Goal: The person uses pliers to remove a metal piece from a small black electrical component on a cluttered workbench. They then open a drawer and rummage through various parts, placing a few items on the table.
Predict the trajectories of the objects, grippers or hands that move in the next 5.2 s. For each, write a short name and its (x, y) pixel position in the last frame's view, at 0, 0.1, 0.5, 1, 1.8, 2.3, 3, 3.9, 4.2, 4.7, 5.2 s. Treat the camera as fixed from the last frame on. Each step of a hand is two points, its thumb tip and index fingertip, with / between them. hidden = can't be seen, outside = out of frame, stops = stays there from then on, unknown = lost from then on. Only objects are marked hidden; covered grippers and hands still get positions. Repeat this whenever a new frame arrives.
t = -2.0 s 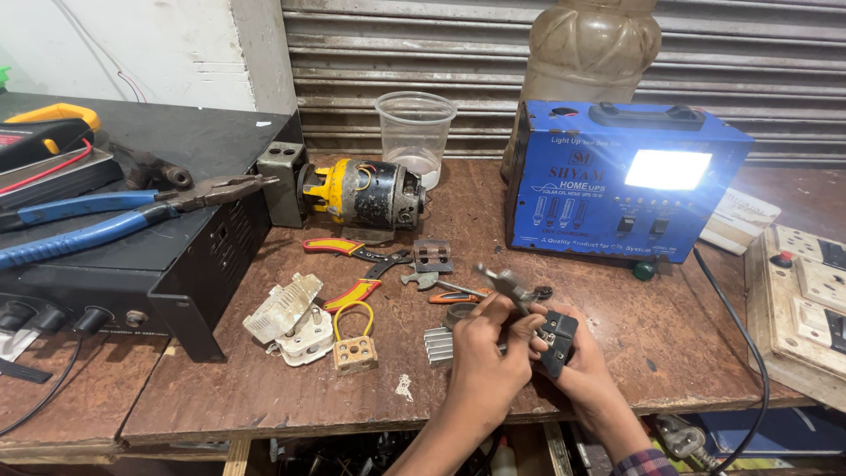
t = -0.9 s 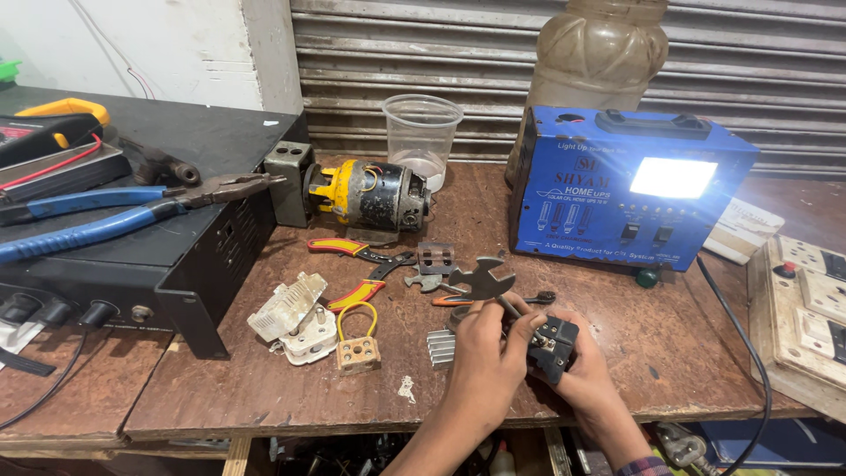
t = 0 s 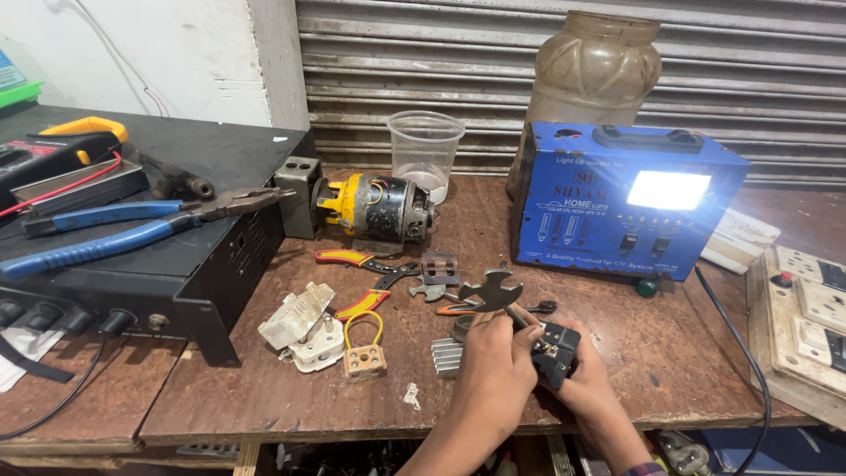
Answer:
screwdriver with flat multi-spanner head: (501, 297) (500, 295) (500, 290) (506, 282) (509, 275) (492, 279) (500, 279) (466, 276) (458, 277) (427, 295) (443, 314)
left hand: (536, 325)/(525, 325) (538, 324)/(522, 328) (540, 313)/(526, 318) (550, 306)/(536, 310) (542, 308)/(523, 326) (537, 312)/(522, 320) (546, 321)/(525, 323) (535, 321)/(510, 312) (531, 319)/(505, 313) (485, 354)/(460, 339) (481, 370)/(464, 356)

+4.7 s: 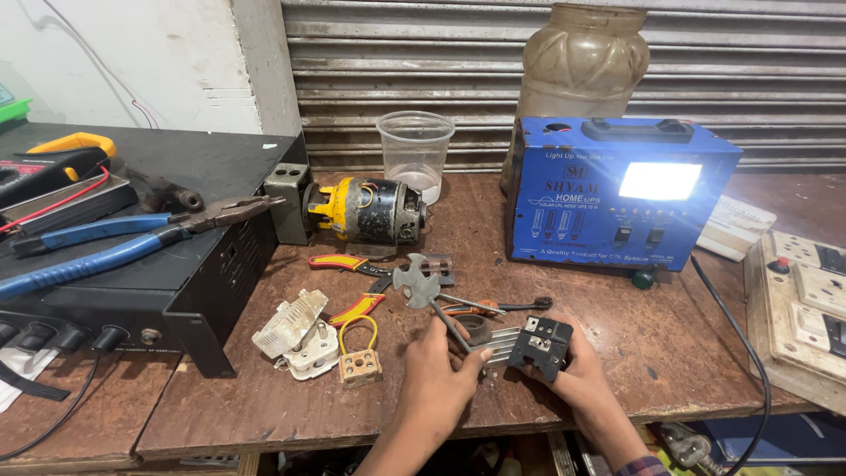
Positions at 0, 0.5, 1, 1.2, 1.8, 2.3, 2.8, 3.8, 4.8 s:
screwdriver with flat multi-spanner head: (427, 295) (443, 313) (455, 340) (426, 383) (400, 316) (425, 311) stops
left hand: (487, 352)/(462, 337) (483, 368)/(466, 355) (474, 374)/(463, 365) (476, 385)/(463, 383) (430, 352)/(423, 351) (432, 358)/(418, 353) (498, 412)/(506, 378) (468, 416)/(476, 381) (426, 389)/(433, 358)

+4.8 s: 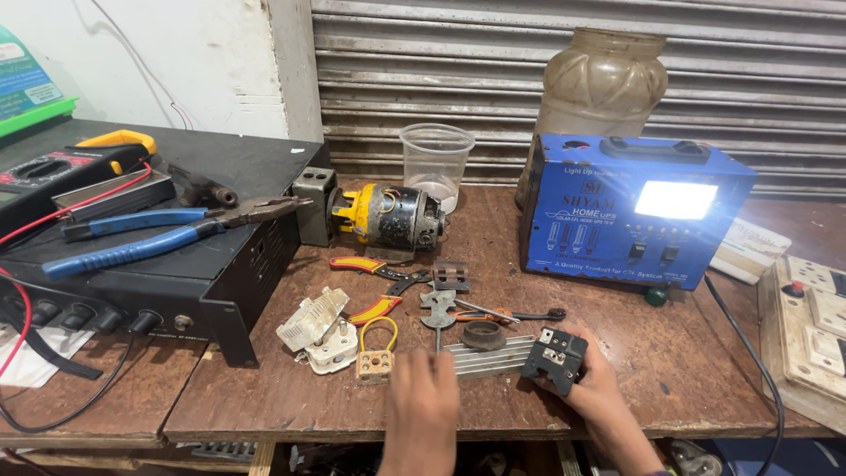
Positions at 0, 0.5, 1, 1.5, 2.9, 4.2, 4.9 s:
left hand: (432, 398)/(441, 367) (421, 346)/(429, 347) (361, 323)/(374, 293) (365, 319)/(363, 304) (381, 316)/(393, 296) (447, 392)/(437, 378) (438, 341)/(429, 321)

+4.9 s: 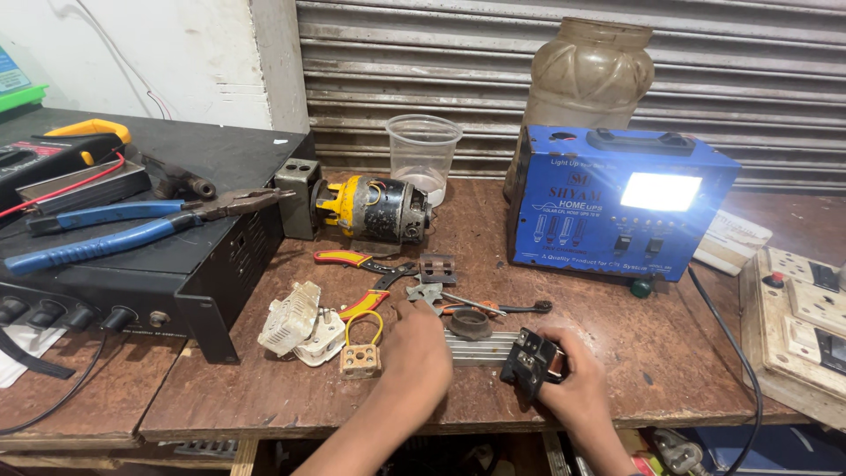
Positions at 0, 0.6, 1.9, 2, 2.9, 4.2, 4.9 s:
black electrical component: (529, 362) (536, 336) (542, 362) (544, 362) (560, 370) (564, 372) (569, 397)
screwdriver with flat multi-spanner head: (426, 301) (424, 327) (496, 304) (496, 304) hidden hidden hidden
left hand: (427, 334)/(417, 314) (422, 329)/(420, 318) (521, 312)/(492, 313) (518, 313)/(492, 303) (522, 296)/(483, 284) (553, 343)/(561, 301) (579, 378)/(589, 367)
right hand: (523, 374)/(539, 338) (518, 356)/(540, 331) (524, 385)/(534, 340) (526, 385)/(536, 340) (531, 380)/(537, 337) (540, 385)/(553, 345) (543, 387)/(553, 345)

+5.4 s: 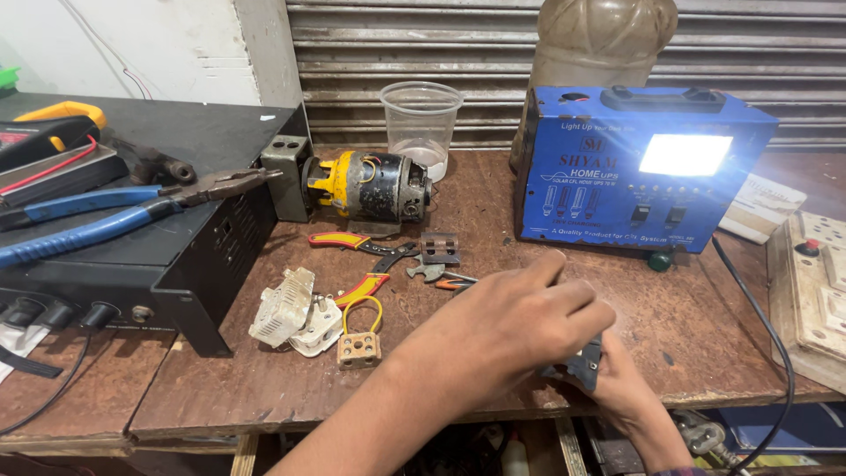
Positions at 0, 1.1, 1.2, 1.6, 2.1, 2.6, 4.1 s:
black electrical component: (582, 362) (594, 348) (587, 354) (572, 344) (576, 341) stops
screwdriver with flat multi-spanner head: hidden hidden hidden (549, 274) (556, 276) (565, 265) (557, 264)
left hand: (553, 354)/(589, 324) (567, 335)/(584, 241) (554, 338)/(575, 241) (562, 284)/(547, 274) (569, 296)/(561, 289) (575, 288)/(582, 275) (579, 289)/(579, 286)
right hand: (554, 364)/(562, 327) (554, 360)/(571, 301) (550, 359)/(563, 305) (543, 352)/(558, 318) (549, 355)/(566, 299) (544, 347)/(555, 300) (552, 349)/(555, 312)

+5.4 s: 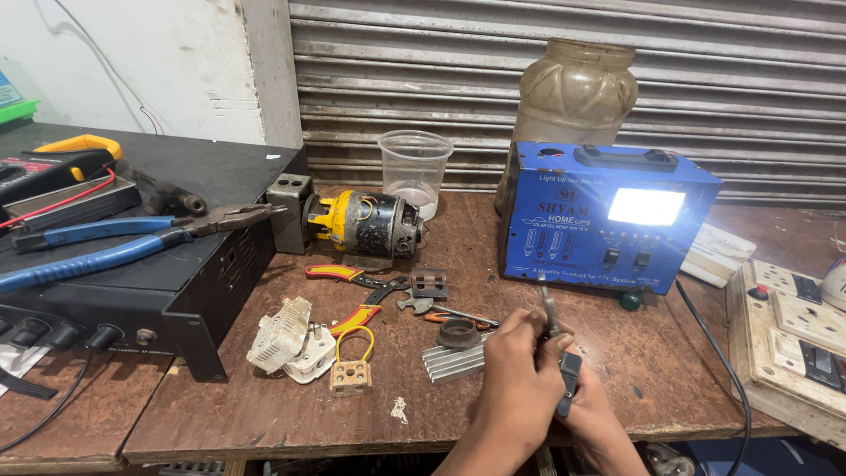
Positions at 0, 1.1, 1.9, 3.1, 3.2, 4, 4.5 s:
black electrical component: (566, 382) (559, 382) (543, 374) (571, 363) (572, 363) (568, 371) hidden
screwdriver with flat multi-spanner head: (549, 311) (526, 309) (486, 320) (478, 353) stops
left hand: (563, 336)/(562, 334) (563, 327)/(546, 336) (474, 354)/(466, 360) (546, 393)/(552, 349) (543, 394)/(545, 352) (549, 368)/(542, 344) (563, 373)/(546, 340)
right hand: (538, 390)/(540, 354) (533, 389)/(542, 345) (524, 395)/(537, 354) (535, 390)/(543, 345) (536, 388)/(545, 340) (530, 383)/(542, 336) (532, 380)/(545, 328)

